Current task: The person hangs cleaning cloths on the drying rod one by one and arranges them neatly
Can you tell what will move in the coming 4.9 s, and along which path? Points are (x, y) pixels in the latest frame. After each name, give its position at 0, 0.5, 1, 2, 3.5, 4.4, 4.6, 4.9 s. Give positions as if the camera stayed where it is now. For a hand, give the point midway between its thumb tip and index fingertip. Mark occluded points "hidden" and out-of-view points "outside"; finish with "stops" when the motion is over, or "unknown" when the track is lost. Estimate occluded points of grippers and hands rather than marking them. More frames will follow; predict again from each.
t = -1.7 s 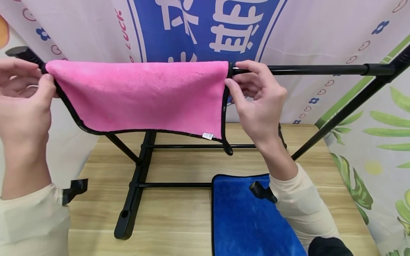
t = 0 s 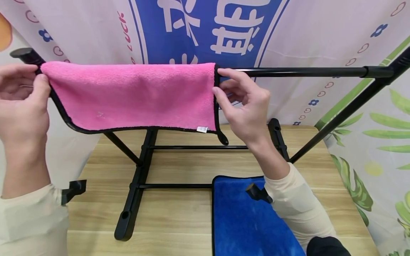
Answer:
left hand: (36, 68) (40, 69) (39, 69) (38, 78) (105, 136) (121, 147) stops
right hand: (211, 81) (208, 80) (207, 81) (217, 87) (241, 124) (238, 156) (237, 166) (237, 176)

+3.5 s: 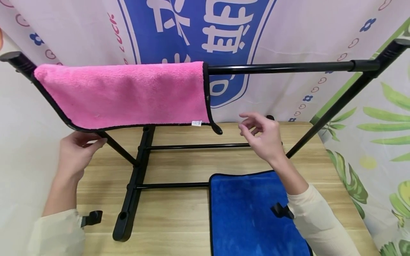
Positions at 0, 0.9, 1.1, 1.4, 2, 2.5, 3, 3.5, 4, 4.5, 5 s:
blue cleaning cloth with black trim: (256, 216) (256, 216) (256, 216) (256, 216) (256, 216) (256, 216) (256, 216) (255, 215) (254, 213) (253, 210) (256, 205)
left hand: (99, 138) (115, 148) stops
right hand: (234, 122) (232, 154) (232, 164) (232, 174) (238, 195) (241, 201) (240, 200) (240, 196) (244, 190) (245, 183) (247, 178)

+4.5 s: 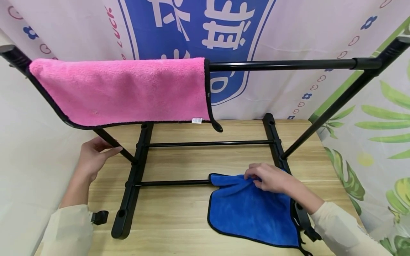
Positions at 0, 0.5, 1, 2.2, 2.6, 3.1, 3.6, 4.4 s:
blue cleaning cloth with black trim: (254, 208) (256, 203) (257, 194) (262, 173) (262, 156) (265, 151) (268, 149) (274, 135)
right hand: (244, 181) (246, 175) (249, 170) (259, 152) (265, 140) (272, 132) (274, 129) (285, 110)

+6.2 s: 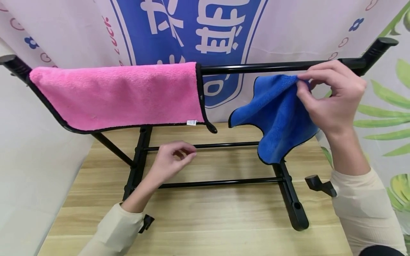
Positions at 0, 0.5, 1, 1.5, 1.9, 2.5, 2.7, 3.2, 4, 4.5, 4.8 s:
blue cleaning cloth with black trim: (280, 113) (284, 109) (284, 110) (284, 110) (281, 110) (279, 113) (274, 114) (262, 127) (271, 123) (265, 119) (263, 117)
left hand: (191, 154) (226, 150) (243, 114) (248, 100) (244, 97) (243, 88) (246, 85) (259, 92) (245, 109) (238, 103) (234, 93)
right hand: (296, 75) (301, 69) (303, 68) (304, 70) (303, 71) (301, 75) (294, 80) (272, 92) (290, 90) (294, 93) (295, 88)

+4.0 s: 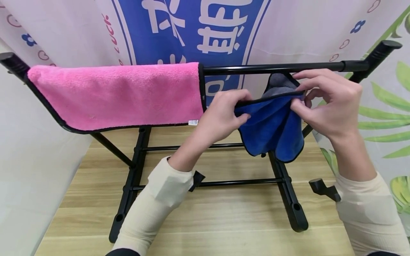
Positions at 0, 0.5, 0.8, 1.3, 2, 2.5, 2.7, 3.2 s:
blue cleaning cloth with black trim: (273, 124) (267, 121) (265, 119) (265, 121) (266, 118) (263, 117) (266, 114) (267, 109)
left hand: (247, 110) (240, 104) (237, 94) (229, 86) (220, 88) (217, 76) (215, 73) (212, 65)
right hand: (293, 92) (297, 95) (298, 90) (298, 90) (310, 84) (326, 80) (332, 77) (351, 64)

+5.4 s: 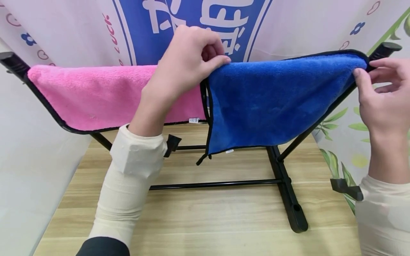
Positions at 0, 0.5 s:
left hand: (221, 60) (217, 70)

